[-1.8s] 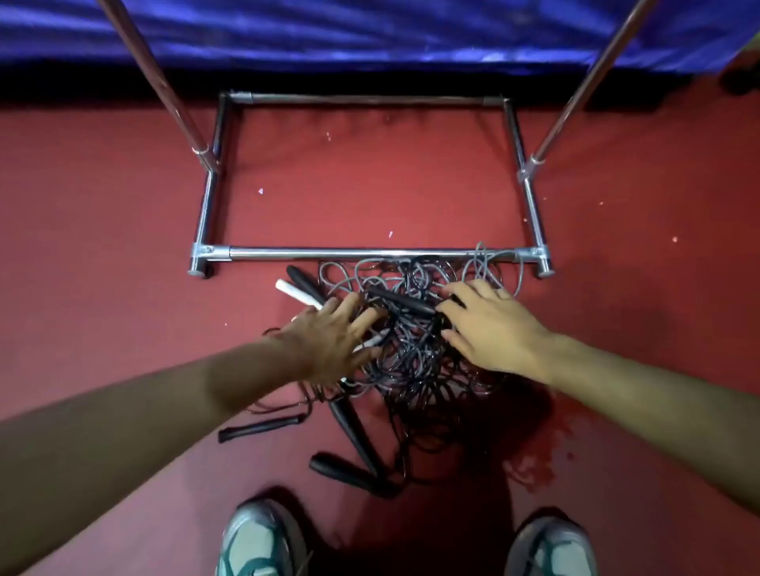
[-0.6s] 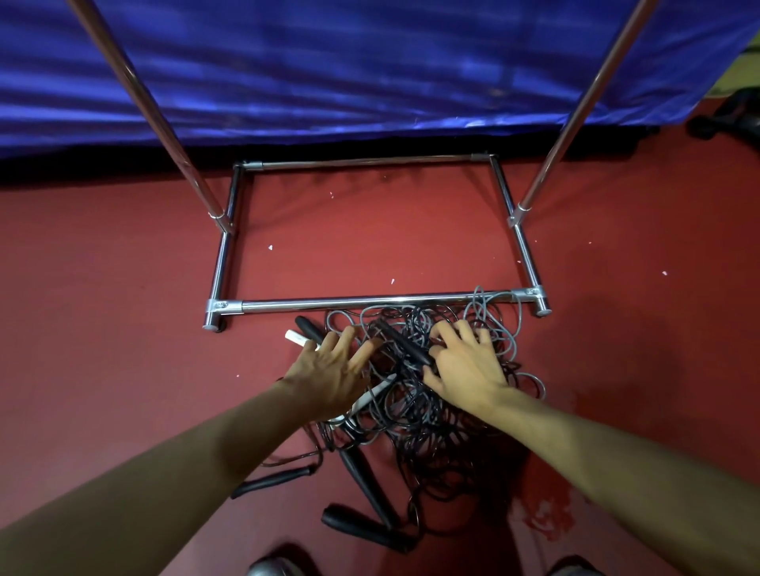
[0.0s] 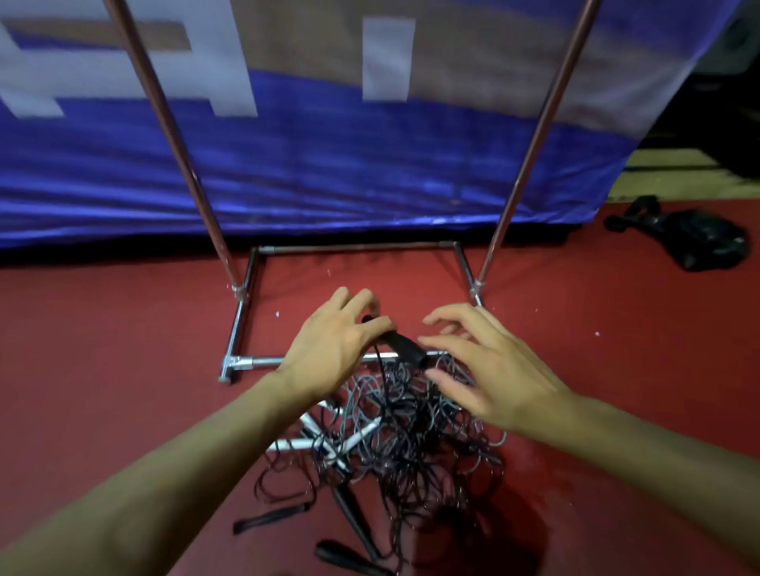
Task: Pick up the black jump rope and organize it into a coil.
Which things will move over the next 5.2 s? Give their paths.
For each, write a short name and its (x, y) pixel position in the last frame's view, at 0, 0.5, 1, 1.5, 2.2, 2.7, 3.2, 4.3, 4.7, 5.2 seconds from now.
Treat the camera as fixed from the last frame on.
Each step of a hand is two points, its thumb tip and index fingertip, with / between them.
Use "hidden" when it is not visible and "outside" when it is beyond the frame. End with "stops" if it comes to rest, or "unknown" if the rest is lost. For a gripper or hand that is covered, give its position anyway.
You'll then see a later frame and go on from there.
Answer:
black jump rope: (401, 346) (478, 217) (423, 230) (523, 254) (466, 254) (466, 269) (425, 268) (455, 268) (441, 274) (456, 258)
left hand: (368, 342)/(389, 329) (467, 244)/(542, 211) (390, 155)/(379, 185) (617, 276)/(540, 295) (490, 290)/(480, 288) (492, 301)/(494, 274) (460, 195)/(494, 212) (502, 217)/(515, 229) (488, 244)/(500, 201) (492, 241)/(496, 192)
right hand: (430, 375)/(419, 340) (470, 269)/(460, 244) (503, 311)/(521, 339) (556, 265)/(549, 238) (482, 243)/(494, 273) (494, 250)/(501, 277) (506, 248)/(516, 282) (522, 232)/(530, 276) (534, 238)/(542, 280) (560, 213)/(570, 253)

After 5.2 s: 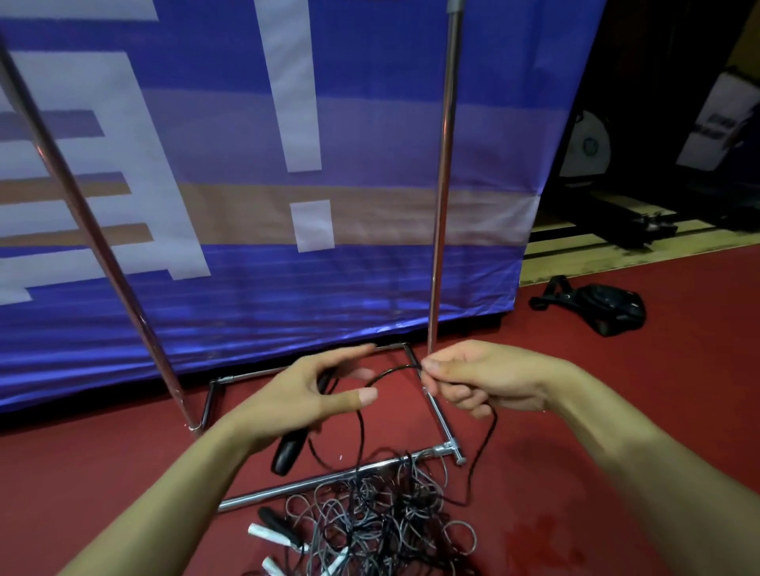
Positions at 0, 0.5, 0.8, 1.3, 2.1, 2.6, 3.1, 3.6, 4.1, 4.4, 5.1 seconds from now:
black jump rope: (356, 404) (362, 415) (343, 389) (342, 395) (330, 435) (344, 432) (357, 422) (353, 408) (361, 423) (346, 420) (343, 447)
left hand: (375, 392)/(378, 349) (373, 387)/(373, 347) (342, 355)/(341, 373) (345, 356)/(341, 377) (383, 394)/(394, 393) (397, 395)/(402, 395) (395, 395)/(397, 411) (377, 390)/(373, 375) (378, 394)/(375, 410) (332, 415)/(338, 377) (393, 414)/(398, 413)
right hand: (419, 362)/(432, 391) (413, 370)/(428, 397) (423, 374)/(447, 396) (418, 369)/(441, 394) (372, 375)/(394, 403) (382, 369)/(408, 398) (381, 372)/(409, 404) (385, 392)/(406, 420) (394, 385)/(420, 415) (414, 411)/(441, 431) (386, 384)/(410, 416)

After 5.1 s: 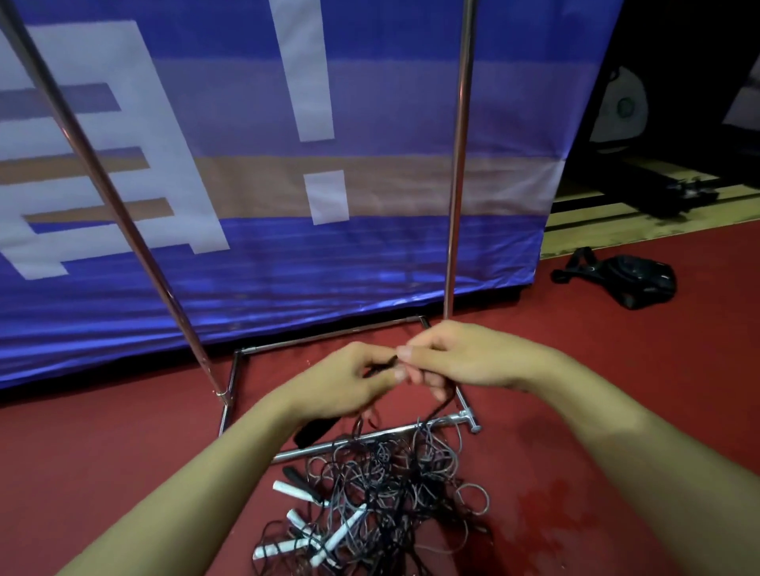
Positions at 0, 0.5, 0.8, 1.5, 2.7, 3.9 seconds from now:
black jump rope: (356, 406) (364, 393) (344, 382) (353, 390) (324, 382) (368, 365)
left hand: (405, 377)/(410, 376) (410, 396)/(408, 377) (355, 360)/(349, 379) (391, 360)/(392, 375) (323, 346)/(302, 293) (386, 327)/(399, 328)
right hand: (397, 348)/(420, 378) (395, 354)/(424, 377) (443, 366)/(482, 391) (393, 343)/(412, 375) (411, 312)/(411, 335) (414, 294)/(416, 301)

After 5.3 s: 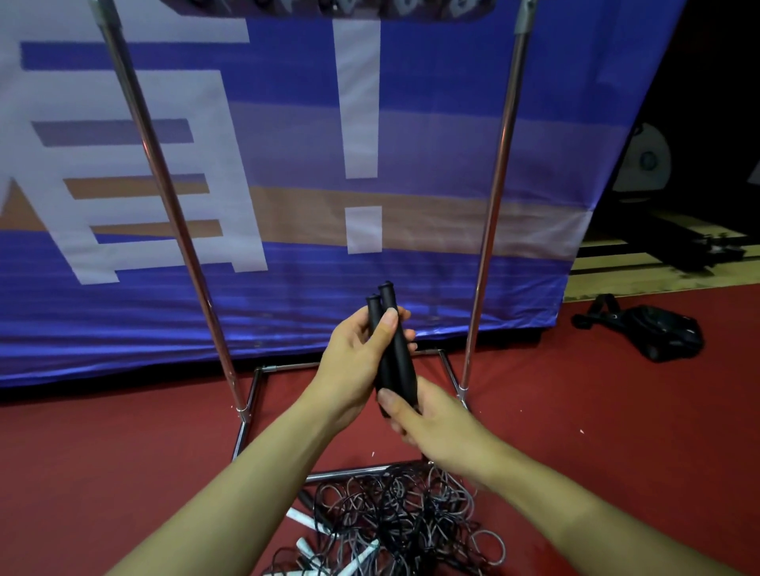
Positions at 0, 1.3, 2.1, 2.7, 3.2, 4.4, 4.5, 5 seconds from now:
black jump rope: (392, 350) (401, 345) (419, 367) (414, 355) (393, 355) (424, 447) (423, 443) (426, 421)
left hand: (394, 314)/(403, 316) (428, 344)/(451, 362) (425, 408)/(421, 416) (432, 390)/(422, 390) (402, 381)/(394, 380) (433, 480)/(405, 493) (429, 472)/(406, 482) (431, 457)/(408, 464)
right hand: (379, 393)/(384, 406) (396, 374)/(376, 381) (439, 377)/(466, 356) (440, 377)/(439, 398) (425, 383)/(432, 375) (410, 425)/(428, 429) (408, 418)/(433, 419) (428, 395)/(421, 400)

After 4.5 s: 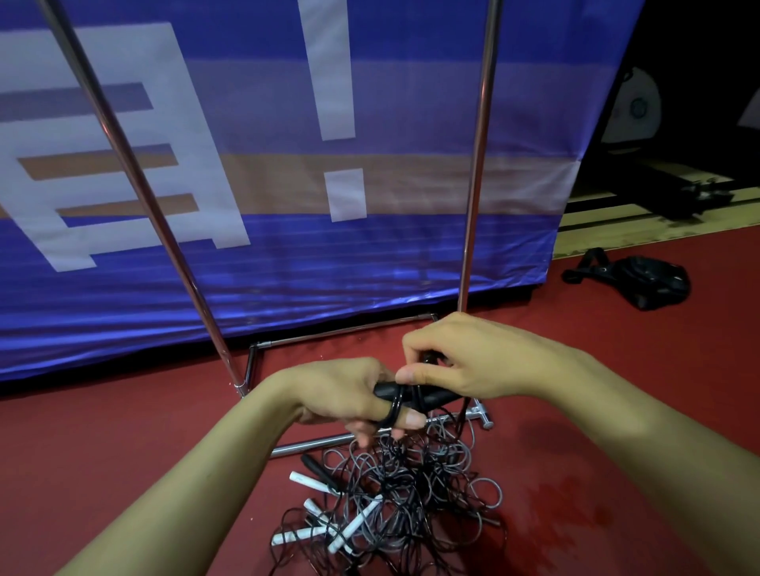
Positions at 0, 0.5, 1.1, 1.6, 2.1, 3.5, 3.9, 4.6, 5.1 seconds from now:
black jump rope: (411, 397) (413, 375) (415, 371) (426, 357) (434, 364) (385, 298) (379, 308) (429, 379) (432, 373)
left hand: (418, 424)/(396, 435) (420, 410)/(398, 419) (427, 398)/(435, 384) (418, 348)/(440, 355) (462, 384)/(440, 392) (382, 317)/(381, 310) (378, 321)/(366, 318) (439, 400)/(399, 391) (437, 381)/(421, 391)
right hand: (394, 374)/(420, 374) (412, 349)/(406, 356) (407, 347)/(418, 354) (423, 332)/(429, 336) (423, 342)/(462, 353) (438, 318)/(436, 346) (424, 329)/(424, 327) (413, 333)/(423, 330) (445, 325)/(447, 329)

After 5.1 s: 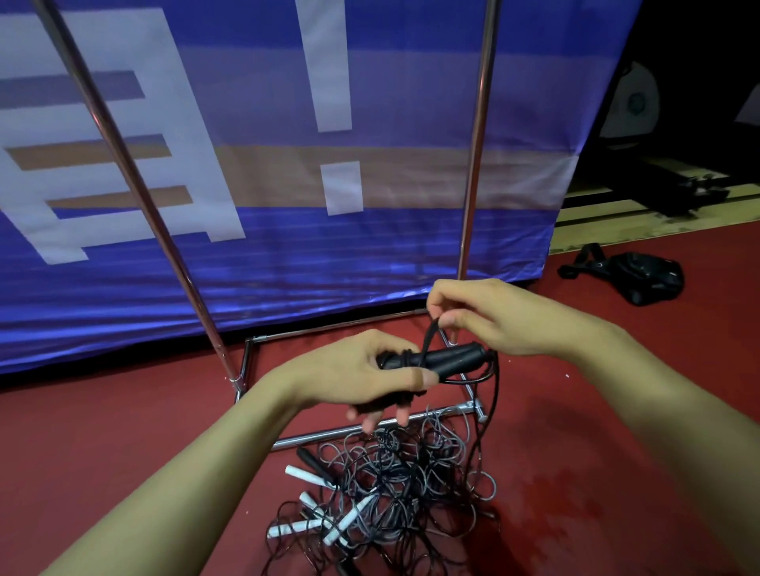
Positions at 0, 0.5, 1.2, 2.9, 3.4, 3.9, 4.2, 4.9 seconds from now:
black jump rope: (427, 367) (345, 306) (336, 290) (413, 356) (426, 379) (432, 389) (420, 353) (364, 310)
left hand: (433, 375)/(417, 385) (353, 298)/(366, 320) (332, 278)/(336, 290) (411, 360)/(440, 278) (428, 393)/(447, 340) (432, 396)/(464, 390) (421, 369)/(433, 320) (371, 316)/(353, 318)
right hand: (441, 319)/(443, 323) (439, 319)/(436, 322) (456, 310)/(451, 328) (480, 269)/(497, 300) (488, 256)/(478, 285) (444, 303)/(476, 330) (444, 319)/(469, 349) (433, 330)/(429, 341)

